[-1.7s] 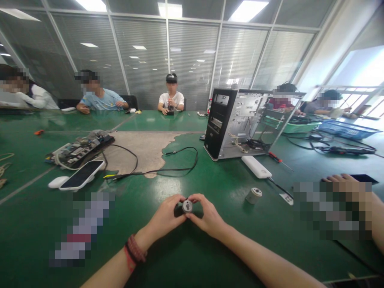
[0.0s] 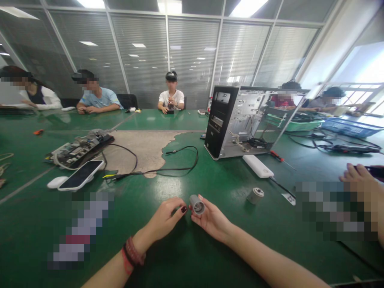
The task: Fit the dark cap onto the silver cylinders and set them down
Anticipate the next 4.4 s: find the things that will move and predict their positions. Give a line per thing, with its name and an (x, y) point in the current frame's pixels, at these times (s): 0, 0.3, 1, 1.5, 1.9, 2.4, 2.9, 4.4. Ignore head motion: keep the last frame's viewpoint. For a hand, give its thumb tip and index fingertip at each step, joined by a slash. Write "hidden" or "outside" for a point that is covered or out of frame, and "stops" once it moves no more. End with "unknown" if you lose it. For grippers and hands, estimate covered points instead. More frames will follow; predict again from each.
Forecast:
silver cylinder: (197, 206) (194, 205) (189, 209) (187, 209) (187, 206) (187, 210) (188, 210) (184, 208)
left hand: (187, 207)/(187, 215) (185, 205)/(185, 215) (187, 218)/(190, 207) (185, 213)/(189, 203) (186, 212)/(187, 201) (187, 218)/(190, 207) (187, 217)/(191, 206) (174, 207)/(181, 207)
right hand: (198, 195)/(193, 202) (197, 197)/(194, 200) (192, 219)/(191, 206) (191, 220)/(193, 198) (192, 219)/(191, 201) (196, 209)/(192, 207) (197, 207)/(195, 206) (185, 217)/(183, 203)

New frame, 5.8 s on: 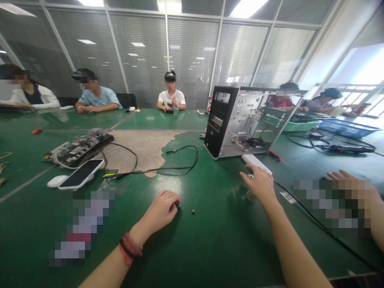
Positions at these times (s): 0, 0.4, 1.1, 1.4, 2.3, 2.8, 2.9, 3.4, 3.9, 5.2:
silver cylinder: (252, 196) (252, 196) (252, 196) (252, 196) (254, 195) (204, 195) (194, 194) (194, 201) (200, 197) (195, 205)
small dark cap: (193, 211) (192, 211) (251, 172) (251, 174) stops
small dark cap: (257, 189) (257, 189) hidden hidden (257, 189) (205, 189) (195, 189) hidden hidden hidden
left hand: (173, 205)/(180, 206) (174, 204)/(180, 207) (174, 205)/(180, 206) (174, 205)/(180, 207) (175, 208)/(182, 211) (179, 205)/(184, 202) (181, 205)/(184, 196) (189, 211)/(189, 200) (185, 199)/(186, 200) (192, 214)/(192, 205)
right hand: (241, 173)/(243, 169) (194, 218)/(193, 213) (254, 175)/(253, 174) (253, 176)/(251, 176) (253, 194)/(258, 186) (206, 200)/(203, 187) (196, 201)/(194, 185) (195, 201)/(196, 190) (199, 190)/(193, 200) (193, 211)/(194, 196)

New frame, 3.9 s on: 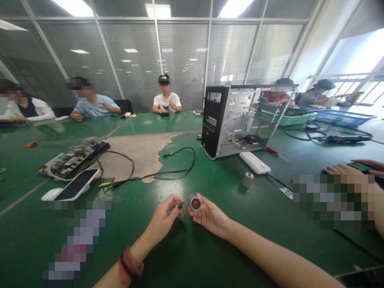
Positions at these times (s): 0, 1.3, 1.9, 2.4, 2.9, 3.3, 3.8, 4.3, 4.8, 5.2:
silver cylinder: (195, 202) (190, 211) (186, 212) (185, 210) (185, 213) (182, 209) (179, 205) (181, 208) (182, 209) (197, 194)
small dark cap: hidden hidden (187, 212) (188, 207) (189, 209) (193, 199) (192, 206) (191, 211) stops
left hand: (181, 205)/(184, 205) (190, 220)/(190, 210) (186, 217)/(189, 207) (186, 217)/(187, 206) (185, 220)/(188, 208) (183, 216)/(186, 205) (182, 212)/(184, 203) (182, 217)/(186, 205) (170, 212)/(180, 206) (170, 210)/(180, 206)
right hand: (197, 194)/(190, 205) (190, 217)/(191, 200) (188, 226)/(189, 200) (194, 215)/(189, 203) (194, 213)/(190, 210) (197, 203)/(195, 203) (194, 211)/(191, 211) (194, 216)/(192, 204) (187, 220)/(184, 201) (198, 199)/(196, 187)

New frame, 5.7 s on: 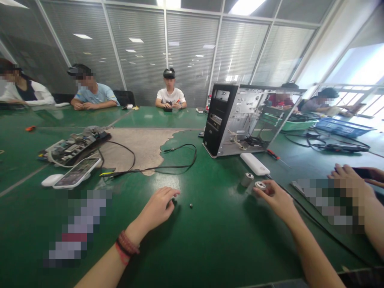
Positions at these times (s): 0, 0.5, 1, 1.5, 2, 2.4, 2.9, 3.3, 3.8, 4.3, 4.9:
silver cylinder: (247, 180) (247, 180) (247, 180) (247, 180) (247, 180) (247, 180) (247, 180) (248, 180) (220, 177) (191, 202) (192, 204)
small dark cap: (249, 174) (249, 174) (249, 174) (249, 174) (249, 174) (249, 174) (249, 174) (237, 174) (221, 173) (192, 198) hidden
small dark cap: (191, 206) (191, 206) (211, 199) (234, 191) (261, 183) (262, 185) stops
left hand: (171, 201)/(181, 195) (172, 202)/(181, 198) (175, 206)/(183, 202) (171, 201)/(178, 196) (164, 194)/(169, 190) (141, 183)/(130, 178) (134, 184)/(121, 183) (134, 184)/(122, 183) (164, 193)/(164, 182) (188, 213)/(193, 197) (189, 208)/(190, 193)
right hand: (256, 188)/(261, 186) (245, 187)/(251, 177) (191, 211)/(190, 211) (200, 211)/(197, 212) (259, 186)/(258, 183) (264, 189)/(262, 186) (261, 187)/(261, 182) (247, 180)/(252, 179) (220, 180)/(223, 175) (191, 211)/(191, 198) (195, 203)/(196, 192)

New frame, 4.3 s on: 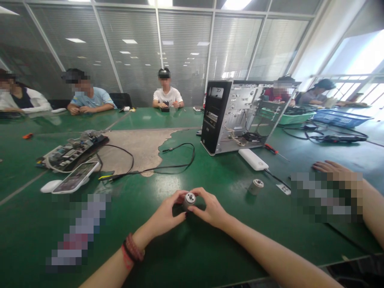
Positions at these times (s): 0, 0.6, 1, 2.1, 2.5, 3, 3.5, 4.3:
small dark cap: (190, 197) hidden hidden (191, 195) (187, 200) (187, 203) (192, 203) (193, 205)
left hand: (186, 212)/(191, 196) (187, 207)/(188, 192) (181, 197)/(185, 192) (191, 210)/(190, 196) (188, 210)/(193, 194) (185, 205)/(191, 192) (188, 209)/(192, 197) (182, 209)/(185, 197)
right hand: (190, 209)/(189, 197) (193, 202)/(194, 190) (195, 191)/(190, 204) (194, 207)/(192, 194) (191, 211)/(191, 193) (193, 209)/(192, 196) (193, 207)/(191, 202) (196, 210)/(193, 204)

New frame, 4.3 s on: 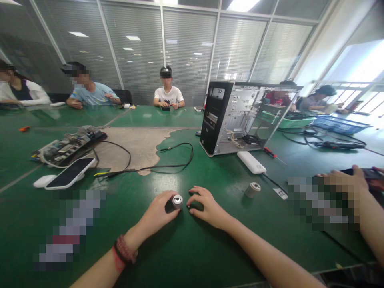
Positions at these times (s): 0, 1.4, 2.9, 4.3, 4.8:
silver cylinder: (176, 202) (193, 192) (245, 182) stops
silver cylinder: (253, 190) (253, 190) (253, 190) (253, 190) (243, 192)
small dark cap: (188, 206) (248, 177) stops
small dark cap: (256, 186) (256, 186) (256, 186) (256, 186) (244, 189)
left hand: (177, 210)/(180, 198) (162, 208)/(174, 204) (165, 202)/(171, 201) stops
right hand: (192, 212)/(188, 206) (195, 193)/(196, 183) (192, 207)/(191, 207) (253, 188)/(258, 181) (239, 194)/(245, 186)

